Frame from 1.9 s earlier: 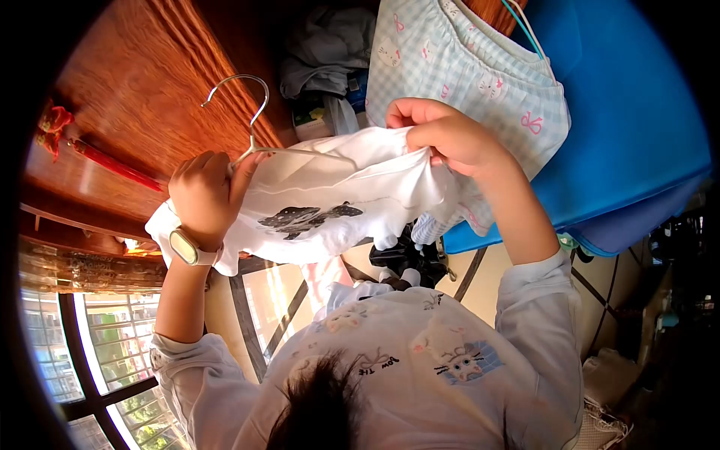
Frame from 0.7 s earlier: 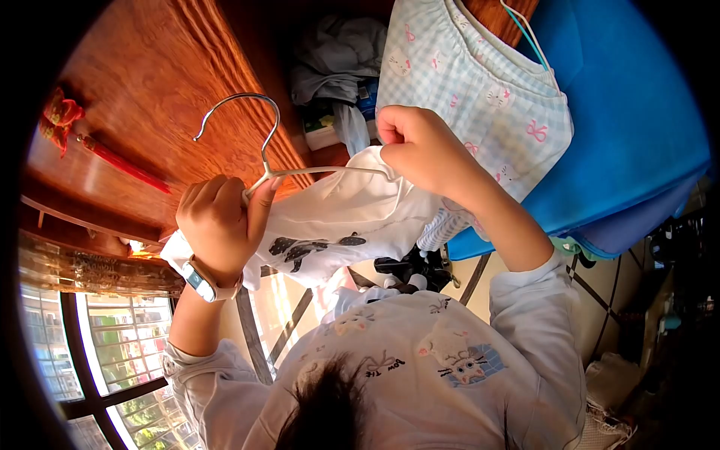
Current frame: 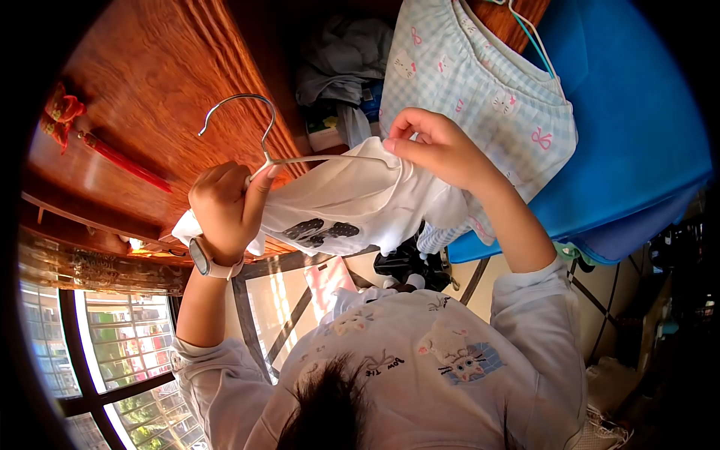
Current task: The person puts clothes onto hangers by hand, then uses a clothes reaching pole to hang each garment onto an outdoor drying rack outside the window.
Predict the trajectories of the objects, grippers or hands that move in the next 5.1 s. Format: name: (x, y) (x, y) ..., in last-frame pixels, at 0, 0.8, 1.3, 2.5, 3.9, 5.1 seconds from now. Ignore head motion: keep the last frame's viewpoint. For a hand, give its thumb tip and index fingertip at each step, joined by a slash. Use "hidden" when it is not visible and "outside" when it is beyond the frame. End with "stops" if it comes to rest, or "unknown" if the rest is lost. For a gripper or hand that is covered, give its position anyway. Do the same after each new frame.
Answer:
white T-shirt with black print: (338, 211) (321, 206) (374, 210) (488, 136) (460, 103) (460, 103)
white hanger with metal hook: (272, 166) (358, 83) (369, 115) (524, 10) outside outside
left hand: (271, 166)/(242, 192) (182, 214)/(191, 197) (257, 180)/(253, 148) (386, 83)/(381, 83) (362, 146)/(358, 139) unknown
right hand: (395, 151)/(400, 143) (446, 124)/(439, 118) (467, 161)/(481, 170) (586, 141)/(581, 149) unknown

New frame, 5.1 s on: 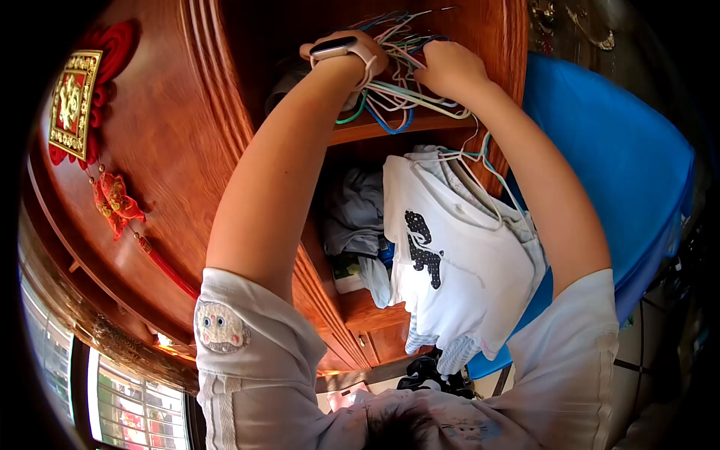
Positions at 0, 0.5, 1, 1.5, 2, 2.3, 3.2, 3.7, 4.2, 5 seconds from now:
pink hanger: (411, 73) (411, 73) (411, 73) (411, 73) (411, 73) (411, 73) (427, 81) (431, 91) (420, 75) (398, 74)
bright blue hanger: (377, 25) (297, 43) (281, 51) (345, 85) (350, 90) (352, 102) (342, 101) (334, 98) (335, 93) (316, 100)
left hand: (357, 58)/(348, 62) (307, 10)/(306, 16) (277, 17)/(275, 19) (367, 56)/(357, 69) (366, 68)/(360, 81) (380, 83)/(361, 96) (367, 71)/(358, 86) (359, 72)/(358, 84) (374, 60)/(367, 72) (380, 50)/(355, 70)
right hand: (424, 73)/(434, 67) (443, 73)/(451, 84) (439, 68)/(448, 79) (449, 78)/(460, 84) (443, 76)/(451, 83) (462, 97)/(474, 107) (455, 87)/(469, 97) (455, 98)/(465, 114) (450, 59)/(459, 71) (406, 50)/(414, 60)

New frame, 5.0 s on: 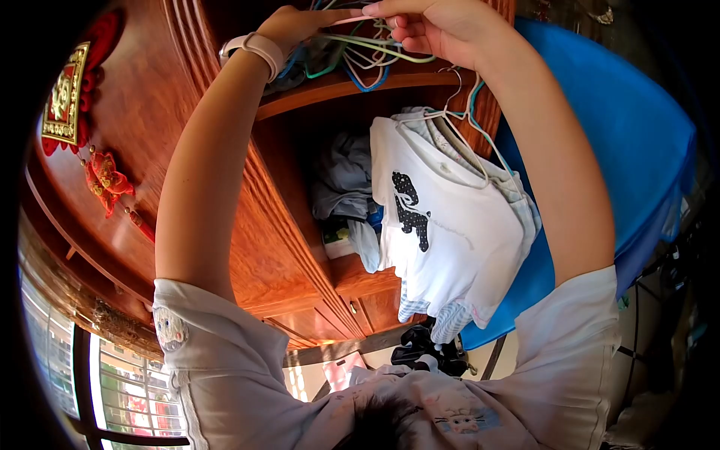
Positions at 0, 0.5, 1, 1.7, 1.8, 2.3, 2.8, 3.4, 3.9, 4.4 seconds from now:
pink hanger: (354, 19) (348, 8) (613, 116) (398, 317) (397, 315) (448, 319) (416, 325) (418, 292) (410, 282) (395, 276)
pale yellow T-shirt: hidden hidden hidden hidden hidden hidden hidden hidden (330, 201) (378, 247)
gray-blue garment: (342, 182) (342, 182) (342, 182) (342, 182) (342, 182) (353, 180) (354, 193) (351, 201) (341, 165) (347, 204)
bright blue hanger: (290, 58) (233, 33) (322, 48) (331, 56) stops
left hand: (354, 9)/(330, 29) outside (340, 11)/(337, 15) (337, 208)/(309, 225) (354, 223)/(340, 227) (342, 170)/(340, 184) (339, 153)/(332, 148) (360, 194)/(314, 172) (317, 101)/(317, 88) (344, 236)/(333, 223)
right hand: (374, 4)/(382, 13) outside (678, 301)/(651, 312) (463, 384)/(468, 319) (444, 387)/(441, 344) (456, 397)/(460, 381) (439, 376)/(439, 359) (438, 367)/(435, 349) (433, 355)/(436, 331) (425, 340)/(424, 314)

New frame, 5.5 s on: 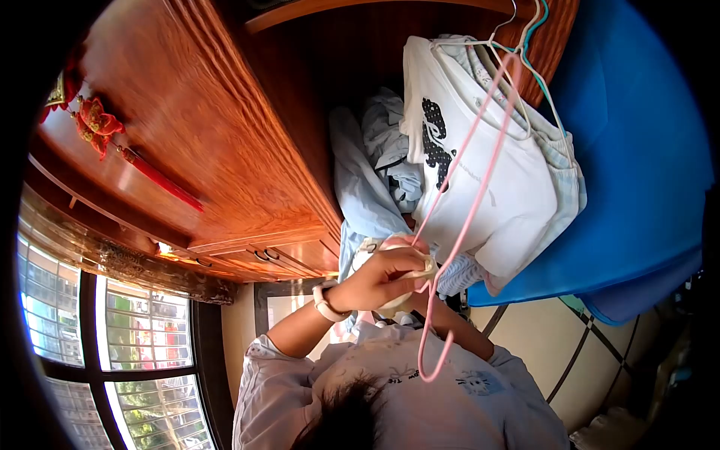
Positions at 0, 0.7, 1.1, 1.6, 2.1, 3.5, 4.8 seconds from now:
pink hanger: (459, 208) (624, 346) (614, 417) outside outside (536, 382) (509, 316)
pale yellow T-shirt: (388, 276) (444, 323) (499, 386) (547, 382) (512, 360) (468, 349) (427, 360)
gray-blue garment: (366, 180) (398, 178) (366, 151) (359, 143) stops
left hand: (404, 266)/(410, 255) (367, 124)/(359, 109) (369, 79)/(371, 84) (454, 347)/(484, 305) (474, 273)/(491, 269) (495, 328)/(526, 324) (404, 328)/(404, 325)
right hand: (386, 284)/(408, 245) (502, 369)/(499, 361) (542, 430)/(545, 414) (568, 437)/(583, 411) (584, 420)/(598, 421) (413, 369)/(447, 353) (463, 415)/(473, 373)

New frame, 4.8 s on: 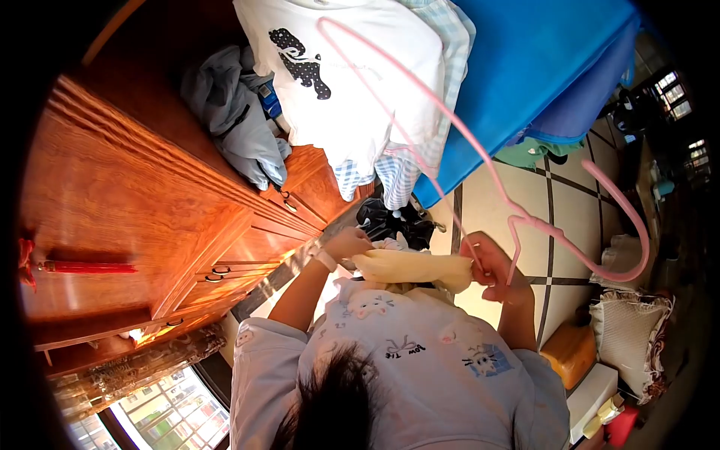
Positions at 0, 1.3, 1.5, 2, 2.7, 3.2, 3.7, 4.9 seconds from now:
pink hanger: (461, 169) (407, 253) (404, 225) (390, 241) (422, 246) (352, 186) (307, 221) (330, 180)
pale yellow T-shirt: (411, 268) (300, 194) (309, 188) (353, 245) (275, 171) (336, 251) (302, 250) (336, 228)
left hand: (372, 255)/(371, 252) (269, 148)/(254, 181) (323, 155)/(297, 195) (370, 171)/(327, 188) (426, 286)/(380, 234) (327, 135)/(313, 183) (282, 191)/(274, 225) (255, 227)/(225, 186)
right hand: (483, 297)/(463, 250) (476, 330)/(451, 296) (458, 324)/(437, 294) (459, 318)/(451, 295) (455, 301)/(440, 270) (363, 223)/(364, 210) (316, 242)/(309, 229) (348, 173)/(373, 187)

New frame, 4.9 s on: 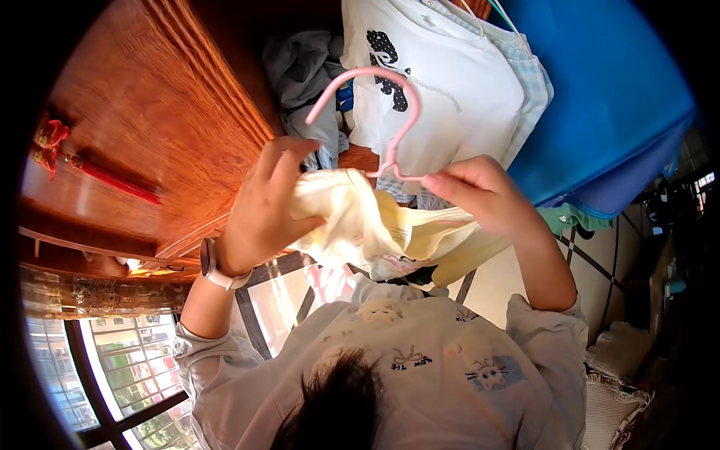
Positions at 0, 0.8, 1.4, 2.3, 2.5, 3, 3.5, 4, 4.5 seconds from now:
pink hanger: (391, 186) (451, 165) (433, 91) outside stops
pale yellow T-shirt: (382, 231) (414, 244) (395, 186) (430, 81) (437, 81) stops
left hand: (317, 202)/(305, 154) (339, 174)/(317, 181) (366, 178)/(347, 156) (412, 152)/(393, 116) (401, 149)/(384, 114) unknown
right hand: (426, 184)/(437, 204) (497, 176)/(498, 194) (543, 192)/(551, 215) (531, 57)/(542, 80) (543, 27)/(562, 32) unknown

